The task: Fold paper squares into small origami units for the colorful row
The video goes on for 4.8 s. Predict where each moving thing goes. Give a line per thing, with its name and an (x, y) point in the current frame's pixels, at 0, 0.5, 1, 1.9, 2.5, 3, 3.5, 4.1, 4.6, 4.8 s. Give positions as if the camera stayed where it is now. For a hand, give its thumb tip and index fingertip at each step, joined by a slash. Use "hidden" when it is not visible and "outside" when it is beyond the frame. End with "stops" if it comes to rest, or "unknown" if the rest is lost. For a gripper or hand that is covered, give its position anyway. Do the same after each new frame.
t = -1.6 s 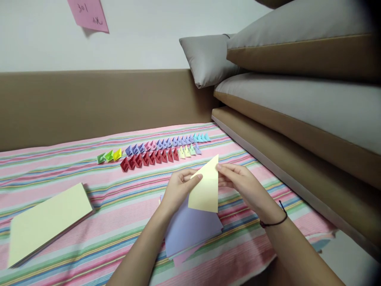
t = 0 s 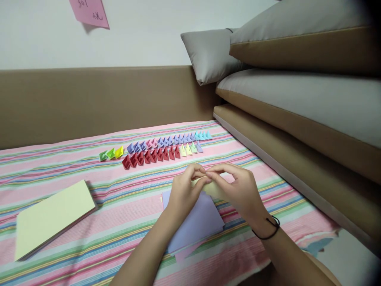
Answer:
pale yellow origami paper: (214, 188) (222, 180) (212, 157) (200, 169) (208, 171) (200, 176) (200, 167) (210, 161) (210, 160) (215, 162)
left hand: (209, 178)/(205, 173) (206, 175)/(204, 179) (194, 160)/(203, 168) (208, 179)/(202, 168) (193, 175)/(188, 170) (206, 180)/(200, 172) (212, 181)/(208, 173) (204, 176)/(199, 172) (201, 175)/(196, 167) (195, 165)/(197, 165)
right hand: (210, 172)/(207, 175) (224, 162)/(225, 161) (225, 162)/(227, 154) (210, 177)/(210, 166) (217, 177)/(218, 168) (210, 180)/(211, 172) (209, 176)/(212, 169) (218, 167)/(222, 163) (220, 165)/(222, 161) (221, 166)/(219, 164)

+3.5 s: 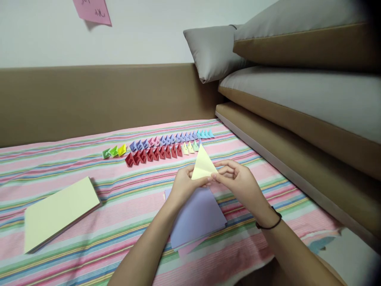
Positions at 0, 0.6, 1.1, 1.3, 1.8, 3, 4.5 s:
pale yellow origami paper: (203, 165) (212, 159) (213, 158) (218, 160) (210, 175) (200, 177) (210, 187)
left hand: (214, 179)/(210, 171) (207, 174)/(201, 169) (203, 173)/(199, 165) (198, 163)/(200, 162) (204, 169)/(209, 163) (202, 175)/(204, 165) (207, 173)/(203, 177)
right hand: (212, 174)/(214, 167) (221, 165)/(225, 161) (222, 163)/(225, 159) (223, 164)/(222, 162) (214, 169)/(212, 167) (204, 179)/(203, 166) (211, 174)/(210, 176)

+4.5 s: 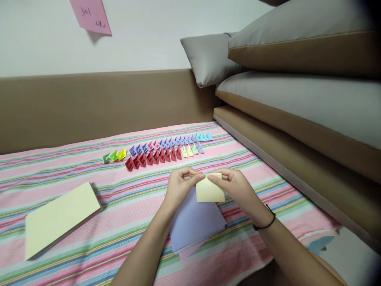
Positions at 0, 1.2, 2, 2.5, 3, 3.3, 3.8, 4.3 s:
pale yellow origami paper: (210, 189) (204, 176) (211, 181) (209, 178) (213, 177) stops
left hand: (206, 175)/(203, 179) (196, 165)/(200, 170) (209, 181)/(209, 177) (202, 171)/(201, 166) (206, 183)/(204, 168) (206, 184)/(204, 170) (204, 174)/(204, 173) (206, 175)/(205, 175)
right hand: (209, 176)/(209, 178) (206, 183)/(206, 184) (213, 173)/(213, 176) (215, 171)/(209, 171) (221, 189)/(212, 165) (222, 185)/(214, 168) (221, 184)/(214, 169) (220, 173)/(217, 176)

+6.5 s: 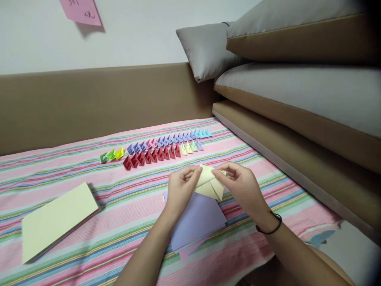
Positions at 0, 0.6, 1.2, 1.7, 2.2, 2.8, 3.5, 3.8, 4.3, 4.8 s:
left hand: (203, 169)/(205, 170) (200, 167)/(203, 167) (201, 168)/(205, 169) (200, 168)/(202, 170) (196, 166)/(200, 168) (195, 167)/(198, 169) (202, 170)/(202, 175) (202, 170)/(203, 175) (204, 171)/(207, 174) (206, 172)/(212, 175)
right hand: (213, 170)/(216, 174) (209, 175)/(211, 162) (210, 174)/(212, 160) (219, 167)/(218, 156) (222, 165)/(219, 163) (224, 168)/(222, 163) (212, 180)/(210, 167) (219, 177)/(217, 164) (217, 173)/(215, 172) (211, 178)/(209, 185)

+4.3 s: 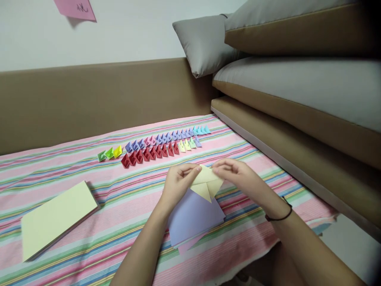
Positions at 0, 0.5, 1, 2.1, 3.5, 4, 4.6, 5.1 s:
pale yellow origami paper: (207, 183) (209, 185) (207, 176) (208, 175) (204, 179) (202, 169) (198, 164) (203, 172)
left hand: (202, 168)/(205, 171) (204, 169)/(209, 171) (211, 176)/(207, 172) (209, 176)/(207, 171) (199, 170)/(198, 172) (194, 163)/(194, 164) (195, 163)/(198, 159) (204, 181)/(206, 167)
right hand: (215, 169)/(212, 169) (208, 175)/(207, 182) (209, 170)/(205, 173) (208, 169)/(206, 172) (216, 173)/(212, 168) (206, 176)/(201, 164) (207, 175)/(199, 172) (211, 178)/(213, 180)

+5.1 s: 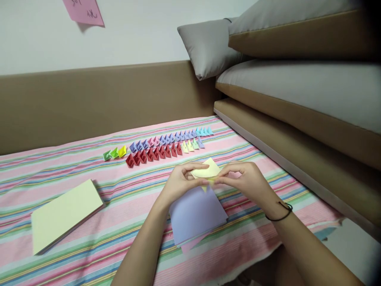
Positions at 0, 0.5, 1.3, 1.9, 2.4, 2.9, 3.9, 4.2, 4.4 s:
pale yellow origami paper: (207, 172) (213, 175) (212, 177) (214, 180) (215, 183) (215, 184) (211, 183) stops
left hand: (208, 181)/(209, 167) (210, 173)/(212, 166) (208, 168)/(207, 160) (208, 171)/(211, 162) (210, 172)/(213, 164) (210, 172)/(213, 165) (214, 179)/(211, 176) stops
right hand: (215, 178)/(216, 181) (218, 166)/(218, 166) (217, 166)/(219, 165) (216, 166)/(213, 165) (216, 166)/(214, 169) stops

